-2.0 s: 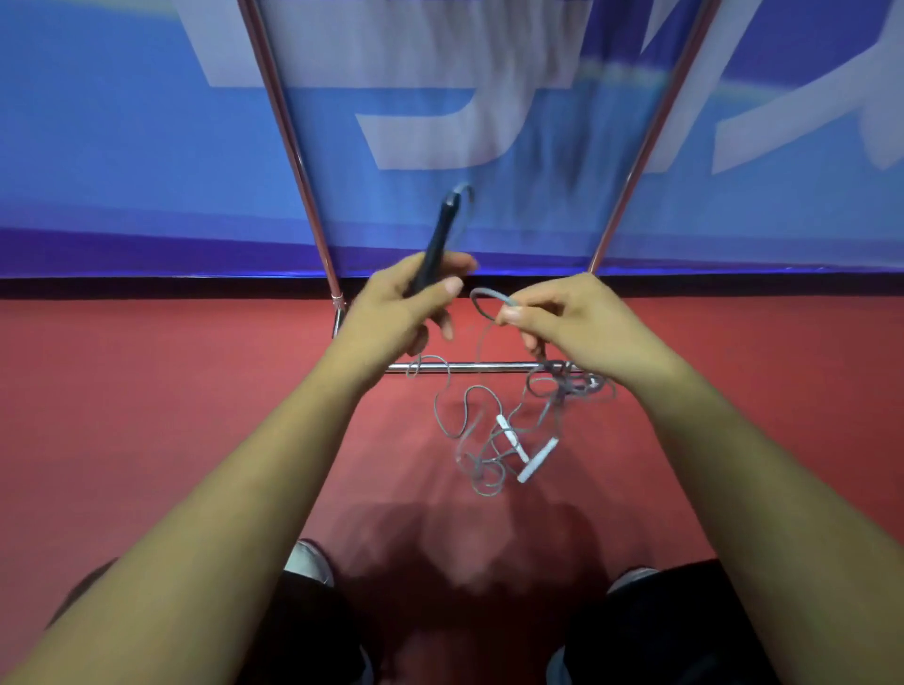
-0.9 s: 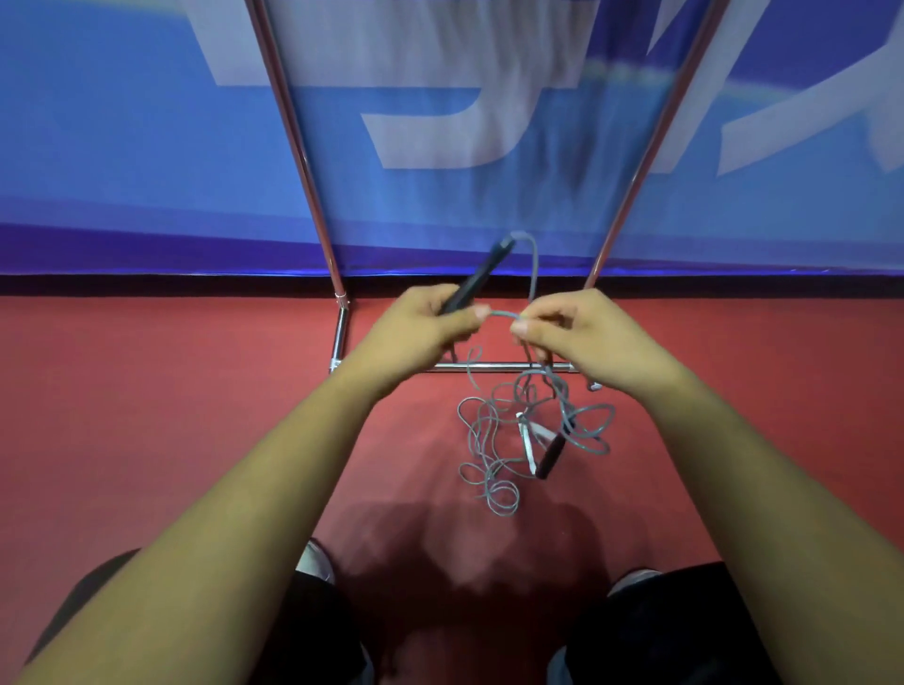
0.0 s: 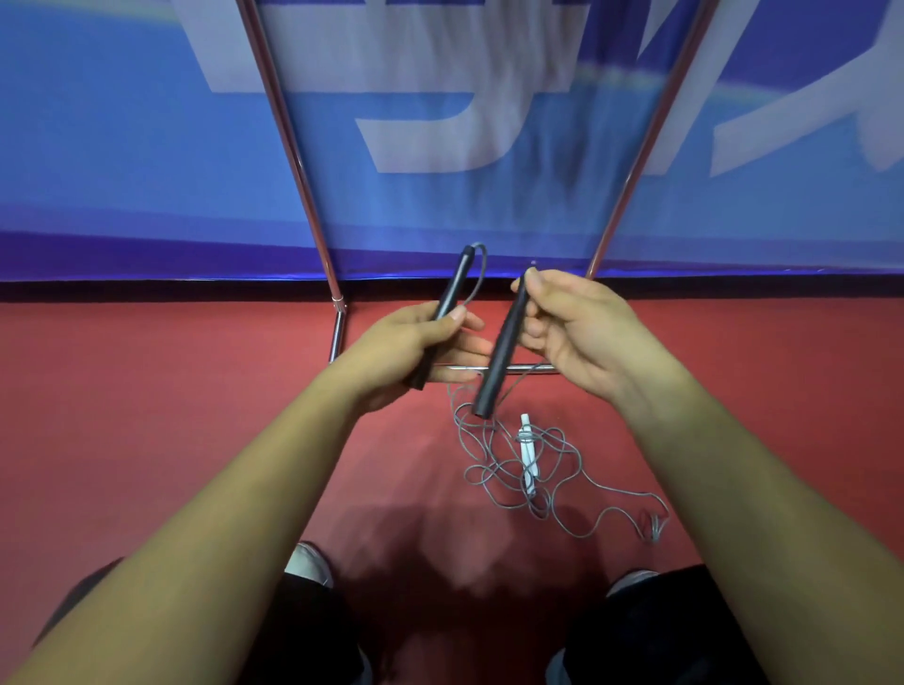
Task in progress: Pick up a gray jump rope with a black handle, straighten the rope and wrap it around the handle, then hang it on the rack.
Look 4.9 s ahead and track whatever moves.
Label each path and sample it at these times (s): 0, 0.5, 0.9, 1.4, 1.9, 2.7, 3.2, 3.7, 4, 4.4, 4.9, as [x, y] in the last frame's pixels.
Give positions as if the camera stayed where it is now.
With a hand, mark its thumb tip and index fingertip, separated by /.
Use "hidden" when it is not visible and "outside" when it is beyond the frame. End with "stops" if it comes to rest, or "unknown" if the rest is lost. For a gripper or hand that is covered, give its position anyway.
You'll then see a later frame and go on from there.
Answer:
gray jump rope with black handles: [473, 328] [476, 352] [506, 360] [456, 292] [355, 249] [367, 265] [334, 265] [438, 327] [475, 343] [517, 380] [476, 297]
left hand: [463, 313]/[480, 329] [498, 353]/[511, 369] [519, 386]/[541, 379] [476, 316]/[478, 311] [391, 243]/[390, 243] [392, 251]/[403, 256] [366, 264]/[367, 277] [453, 348]/[435, 357] [490, 335]/[470, 384] [511, 398]/[486, 412] [477, 315]/[475, 332]
right hand: [521, 278]/[515, 291] [520, 295]/[512, 271] [545, 277]/[536, 291] [530, 311]/[526, 330] [461, 338]/[449, 352] [442, 376]/[426, 377] [454, 385]/[452, 391] [539, 324]/[544, 323] [564, 310]/[565, 313] [551, 306]/[555, 306] [533, 327]/[522, 340]

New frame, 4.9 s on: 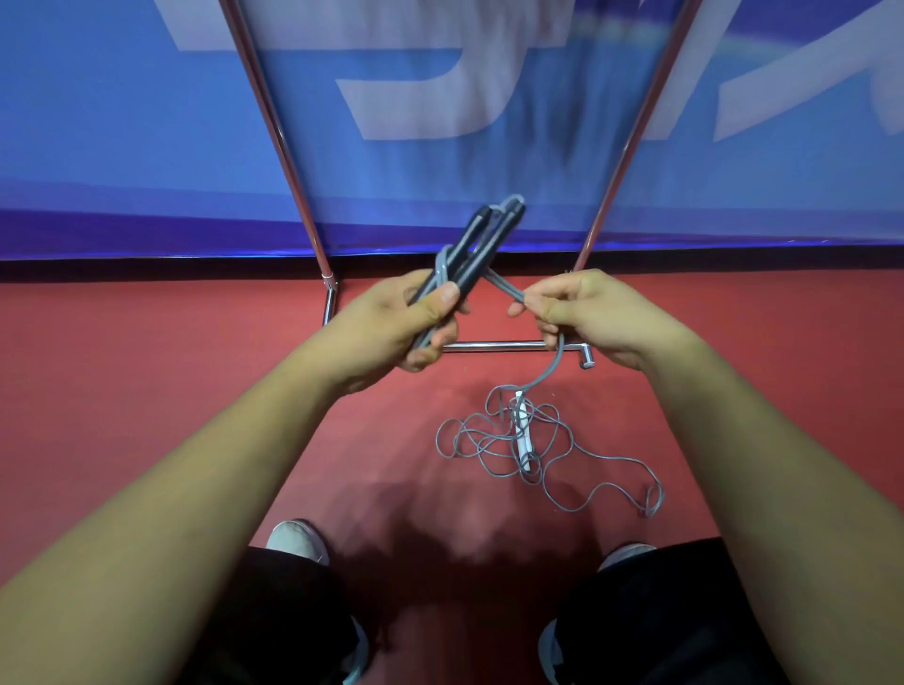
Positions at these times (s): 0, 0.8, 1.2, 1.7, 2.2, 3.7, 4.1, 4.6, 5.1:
gray jump rope with black handles: [460, 268] [366, 233] [436, 335] [493, 377] [414, 237] [460, 372] [460, 280] [421, 240] [378, 220]
left hand: [461, 288]/[460, 306] [375, 245]/[348, 241] [438, 363]/[415, 340] [497, 396]/[488, 395] [402, 242]/[415, 230] [457, 395]/[458, 383] [470, 299]/[482, 254] [420, 248]/[425, 243] [390, 232]/[383, 224]
right hand: [522, 301]/[511, 314] [506, 318]/[502, 338] [486, 309]/[492, 318] [529, 277]/[534, 273] [519, 298]/[516, 308] [511, 288]/[528, 284] [519, 285]/[522, 304] [498, 304]/[503, 301] [494, 319]/[502, 315]

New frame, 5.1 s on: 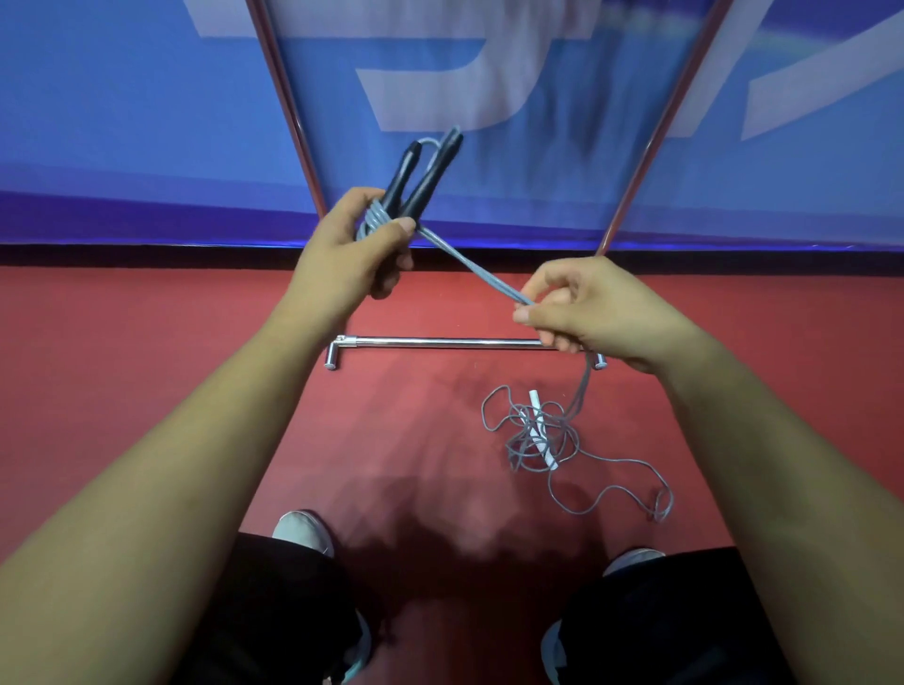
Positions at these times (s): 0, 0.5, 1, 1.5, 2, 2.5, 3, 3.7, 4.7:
gray jump rope with black handles: [397, 212] [438, 305] [490, 338] [459, 268] [418, 246] [404, 272] [474, 354] [443, 250] [476, 349]
left hand: [409, 224]/[402, 216] [446, 329]/[436, 294] [503, 365]/[499, 348] [471, 279]/[470, 268] [440, 262]/[418, 253] [407, 292]/[400, 265] [482, 375]/[473, 355] [455, 257]/[458, 225] [513, 371]/[509, 344]
right hand: [513, 317]/[521, 313] [498, 300]/[506, 308] [538, 278]/[549, 278] [516, 306]/[525, 316] [527, 310]/[532, 315] [486, 316]/[502, 327] [528, 256]/[533, 264] [521, 276]/[530, 297] [507, 291]/[501, 294]

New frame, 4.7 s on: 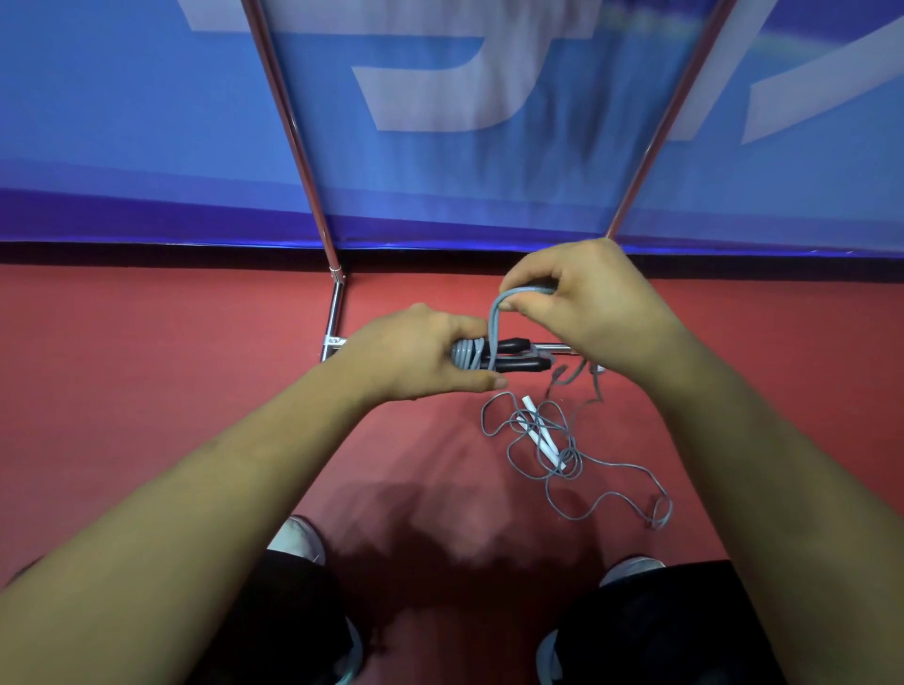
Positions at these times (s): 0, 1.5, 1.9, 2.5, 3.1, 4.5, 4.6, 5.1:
gray jump rope with black handles: [472, 354] [432, 290] [481, 363] [441, 273] [432, 295] [439, 279] [438, 278] [477, 357]
left hand: [509, 377]/[505, 350] [454, 309]/[436, 283] [516, 383]/[490, 359] [454, 246]/[458, 241] [449, 311]/[440, 279] [471, 271]/[469, 256] [476, 285]/[463, 260] [514, 380]/[509, 344]
right hand: [504, 295]/[498, 298] [503, 305]/[504, 331] [504, 313]/[512, 312] [521, 297]/[508, 302] [495, 331]/[500, 332] [512, 321]/[526, 327] [501, 323]/[511, 330] [500, 334]/[510, 325]

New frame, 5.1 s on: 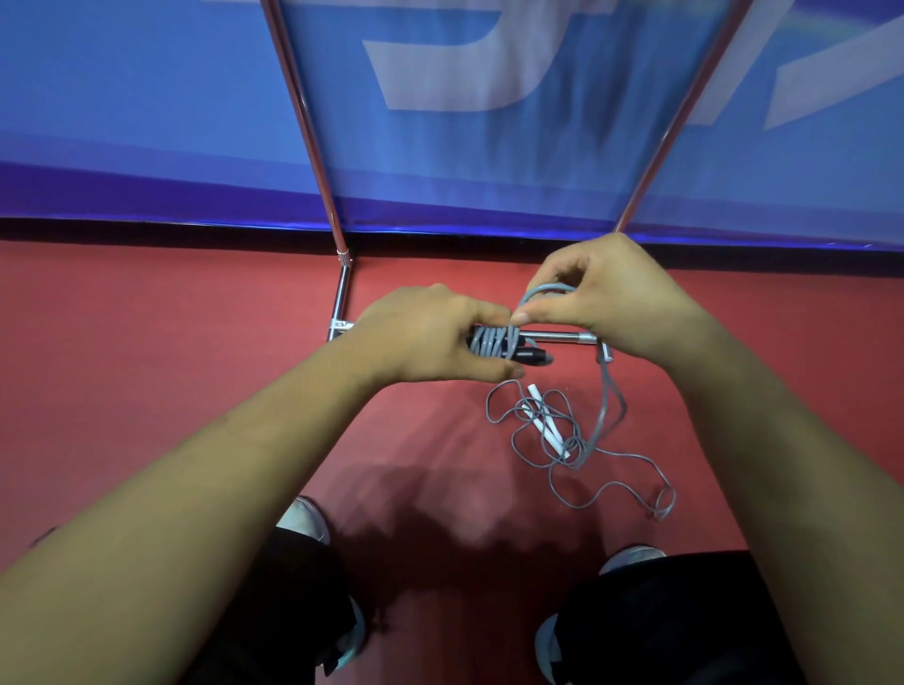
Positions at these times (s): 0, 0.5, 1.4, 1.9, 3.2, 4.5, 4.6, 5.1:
gray jump rope with black handles: [487, 342] [469, 308] [440, 268] [483, 325] [446, 262] [480, 307] [476, 307] [466, 302]
left hand: [525, 365]/[520, 330] [494, 261]/[503, 282] [454, 214]/[461, 215] [507, 337]/[510, 292] [480, 264]/[457, 251] [501, 243]/[518, 244] [498, 246]/[511, 244] [508, 284]/[505, 236]
right hand: [513, 319]/[523, 310] [533, 286]/[517, 292] [543, 281]/[530, 282] [513, 307]/[510, 318] [510, 315]/[536, 334] [532, 280]/[557, 301] [528, 285]/[546, 309] [533, 290]/[532, 304]

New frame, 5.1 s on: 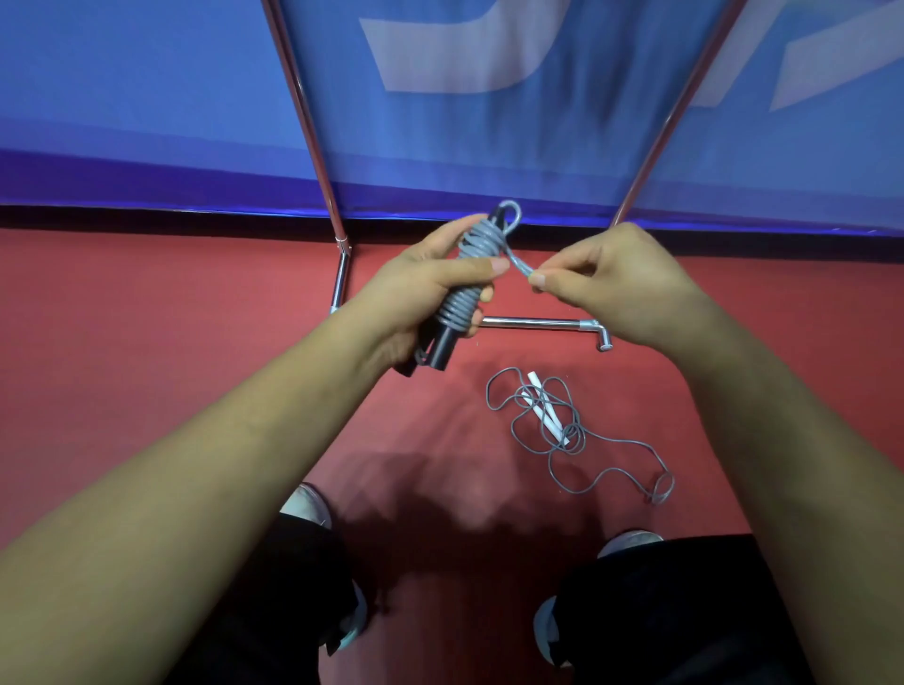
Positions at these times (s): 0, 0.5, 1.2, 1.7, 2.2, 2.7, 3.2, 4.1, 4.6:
gray jump rope with black handles: [465, 287] [479, 342] [481, 322] [472, 302] [476, 306] [481, 314] [479, 325] [465, 322] [442, 318]
left hand: [508, 268]/[505, 220] [500, 377]/[506, 341] [516, 274]/[521, 248] [484, 214]/[515, 226] [494, 219]/[519, 230] [502, 231]/[525, 248] [507, 251]/[504, 272] [511, 292]/[510, 270] [508, 264]/[488, 257]
right hand: [533, 275]/[531, 289] [501, 324]/[509, 330] [526, 245]/[554, 248] [541, 238]/[533, 218] [534, 221]/[546, 188] [536, 232]/[519, 204] [531, 255]/[526, 252] [520, 237]/[528, 254] [512, 229]/[507, 233]

